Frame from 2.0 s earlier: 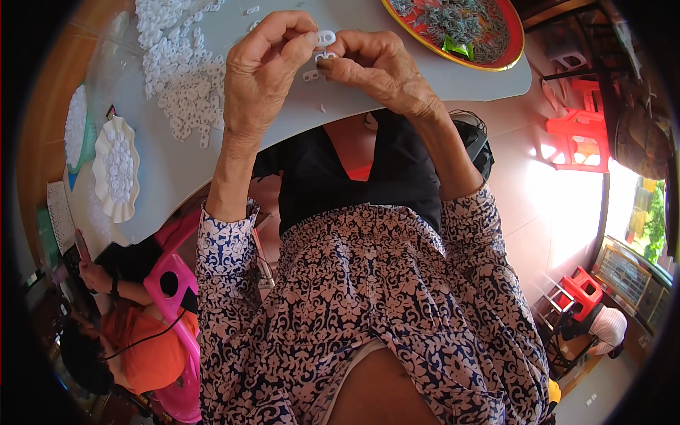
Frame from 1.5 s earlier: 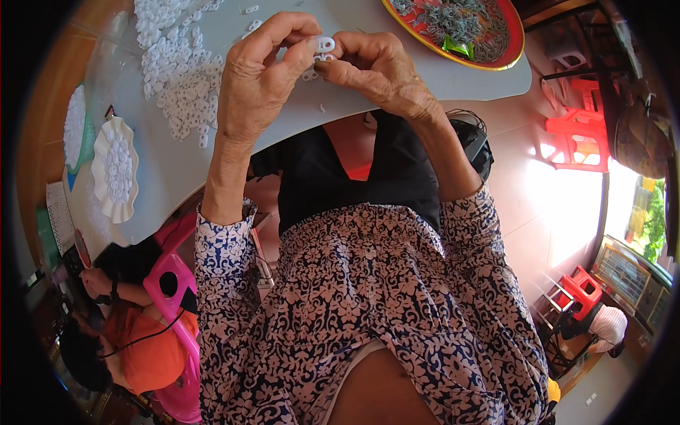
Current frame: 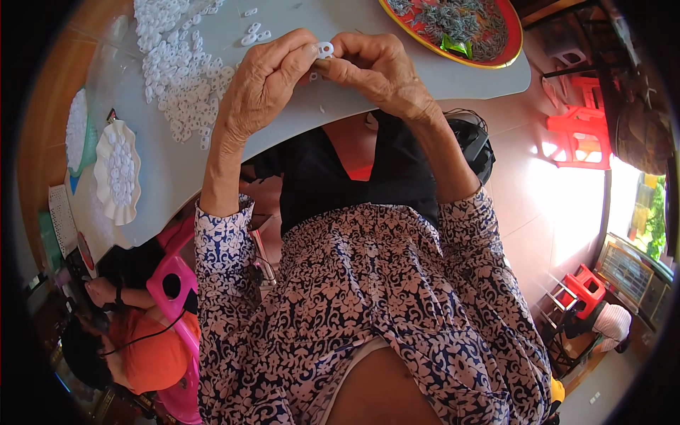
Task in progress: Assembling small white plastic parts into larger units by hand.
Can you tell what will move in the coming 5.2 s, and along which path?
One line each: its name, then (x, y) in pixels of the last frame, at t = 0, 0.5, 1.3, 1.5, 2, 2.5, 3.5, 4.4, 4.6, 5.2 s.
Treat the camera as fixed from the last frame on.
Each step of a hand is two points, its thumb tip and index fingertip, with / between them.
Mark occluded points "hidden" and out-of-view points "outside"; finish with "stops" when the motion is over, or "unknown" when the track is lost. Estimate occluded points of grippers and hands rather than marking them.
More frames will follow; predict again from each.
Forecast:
white two-hole plastic insert: hidden hidden hidden hidden hidden hidden hidden (247, 47) (253, 48) (288, 57)
left hand: (315, 46)/(311, 54) (309, 48)/(311, 58) (312, 46)/(316, 54) (313, 51)/(316, 56) (308, 45)/(312, 60) (322, 49)/(320, 59) (292, 80)/(302, 96) (238, 51)/(245, 48) (250, 53)/(254, 48) (287, 59)/(292, 60)
right hand: (319, 68)/(324, 71) (313, 76)/(314, 43) (318, 71)/(324, 50) (322, 70)/(328, 52) (326, 54)/(319, 46) (334, 47)/(329, 43) outside (266, 45)/(265, 46) (269, 46)/(268, 48) outside

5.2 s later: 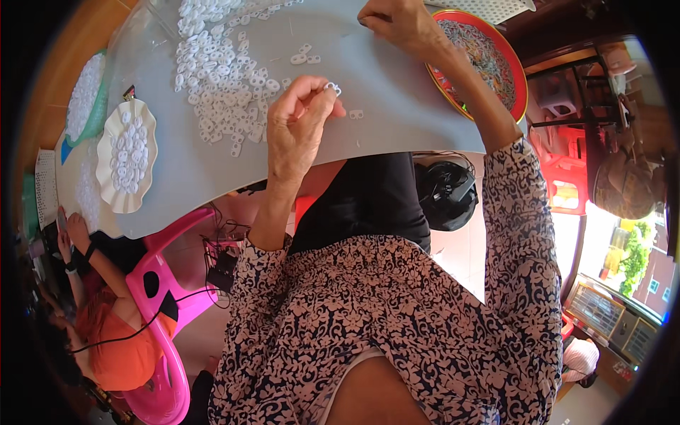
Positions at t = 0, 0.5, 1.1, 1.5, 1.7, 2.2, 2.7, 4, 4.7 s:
white two-hole plastic insert: (333, 88) (339, 96) (349, 94) (351, 94) (350, 93) (351, 91) (351, 88) (353, 89) (357, 81)
left hand: (331, 90)/(335, 91) (336, 100)/(339, 104) (345, 96)/(349, 97) (349, 95)/(353, 96) (347, 96)/(351, 97) (350, 92)/(356, 95) (349, 91)/(351, 93) (356, 95)/(359, 93) (286, 58)/(291, 49)
right hand: (365, 13)/(366, 16) (345, 26)/(350, 25) (362, 80)/(355, 75) (361, 84)/(356, 70) (363, 84)/(354, 65) (362, 83)/(354, 64) (354, 83)/(353, 91) (361, 86)/(354, 89) (364, 79)/(359, 83)

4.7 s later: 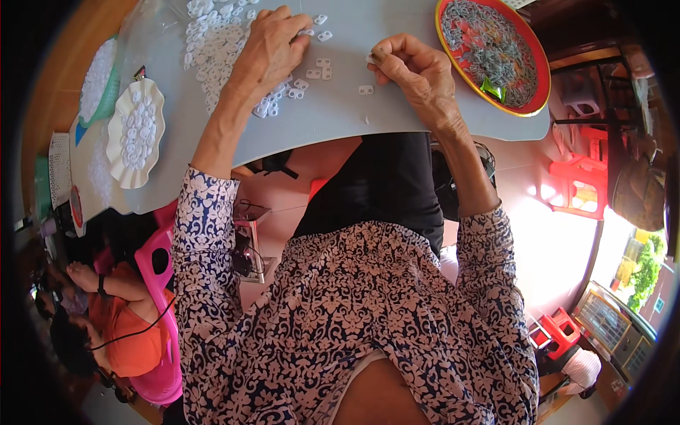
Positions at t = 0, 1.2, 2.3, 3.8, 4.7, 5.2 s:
white oval plastic shell: (307, 33) (369, 47) (371, 60) hidden hidden hidden
left hand: (301, 35)/(306, 26) (361, 42)/(362, 36) (362, 50)/(361, 65) (308, 57)/(311, 82) (337, 65)/(335, 85) (356, 75)/(350, 84)
right hand: (378, 56)/(374, 60) (379, 59)/(376, 38) (363, 76)/(369, 54) outside (461, 51)/(460, 34) (474, 31)/(474, 25)

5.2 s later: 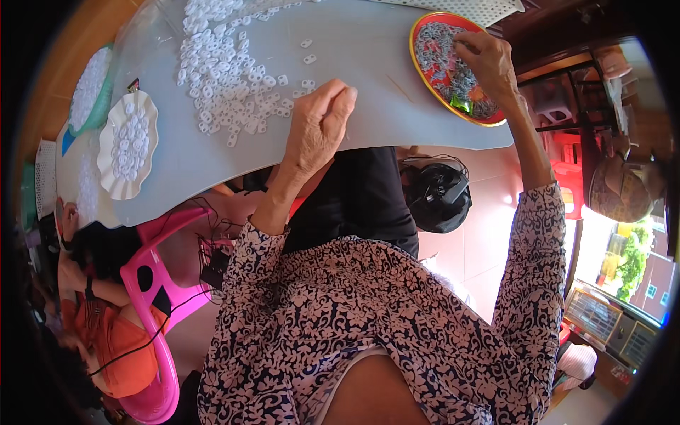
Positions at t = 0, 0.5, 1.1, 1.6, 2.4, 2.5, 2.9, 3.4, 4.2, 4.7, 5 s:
bunch of small metal springs: (459, 45) (346, 57) (365, 57) stops
handful of white plastic shells: hidden hidden outside outside (242, 35) (244, 42) (266, 38) stops
white two-hole plastic insert: hidden hidden hidden hidden hidden hidden hidden hidden (309, 61) (336, 76) (314, 79)
left hand: (351, 92)/(345, 100) (361, 102)/(356, 101) (332, 121)/(330, 119) (351, 125)/(348, 124) (360, 124)/(357, 123) (359, 125)/(355, 124) (347, 117)/(344, 118) (336, 114)/(336, 114) (307, 85)/(315, 98) (333, 77)/(339, 81) (315, 77)/(319, 90)
right hand: (458, 47)/(457, 41) (364, 55)/(360, 46) (347, 29)/(349, 20) outside (241, 33)/(247, 25) (247, 39)/(250, 33) (305, 17)/(297, 18) (340, 57)/(334, 51) (319, 66)/(314, 61) (346, 82)/(338, 71) (332, 73)/(322, 67)

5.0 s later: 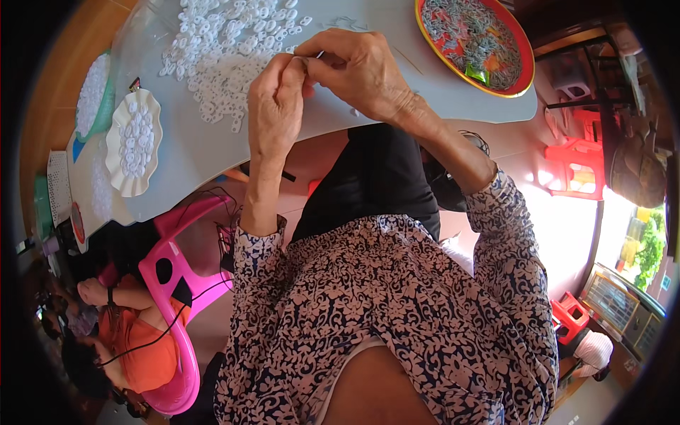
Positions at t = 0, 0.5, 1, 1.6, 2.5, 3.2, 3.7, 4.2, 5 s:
white two-hole plastic insert: (301, 62) hidden hidden (326, 63) (345, 77) (338, 75) (344, 80) (347, 78) (341, 71)
left hand: (300, 60)/(307, 72) (282, 77)/(276, 74) (291, 59)/(302, 68) (322, 64)/(330, 66) (348, 80)/(348, 87) (332, 74)/(338, 80) (339, 77)/(341, 86) stops
right hand: (317, 54)/(308, 49) (327, 42)/(331, 42) (318, 47)/(314, 43) (341, 60)/(335, 58) (332, 19)/(339, 20) (354, 69)/(349, 69) (354, 71)/(350, 56) (355, 69)/(353, 55) (371, 47)/(364, 52)

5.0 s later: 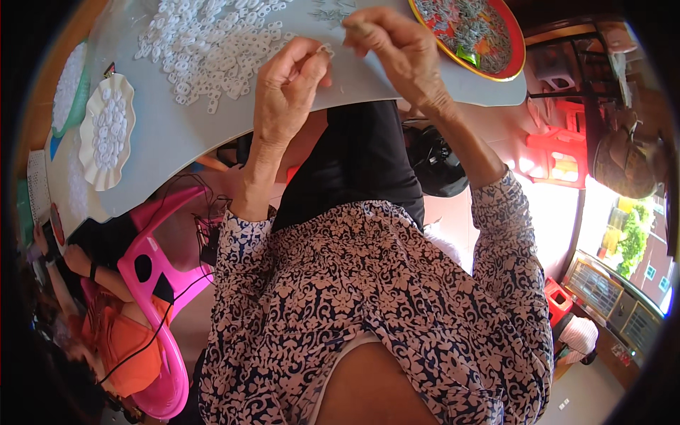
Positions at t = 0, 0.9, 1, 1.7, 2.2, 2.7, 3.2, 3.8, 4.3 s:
white two-hole plastic insert: (326, 50) (310, 45) (309, 42) (325, 44) (326, 47) (330, 36) (327, 38) stops
white oval plastic shell: hidden hidden hidden hidden hidden (313, 43) (317, 35) (318, 28) (328, 28)
left hand: (327, 56)/(327, 61) (303, 47)/(311, 48) (304, 46)/(312, 48) (247, 57)/(257, 40) (250, 55)/(251, 44) (308, 47)/(305, 43) (314, 36)/(311, 32) (310, 20)/(312, 20) (320, 14)/(321, 16)
right hand: (360, 26)/(352, 31) (320, 33)/(316, 41) (319, 35)/(314, 42) (331, 43)/(328, 44) (328, 47)/(326, 48) (341, 28)/(331, 30) (334, 37)/(326, 36) (331, 40)/(331, 24) (337, 36)/(336, 20)

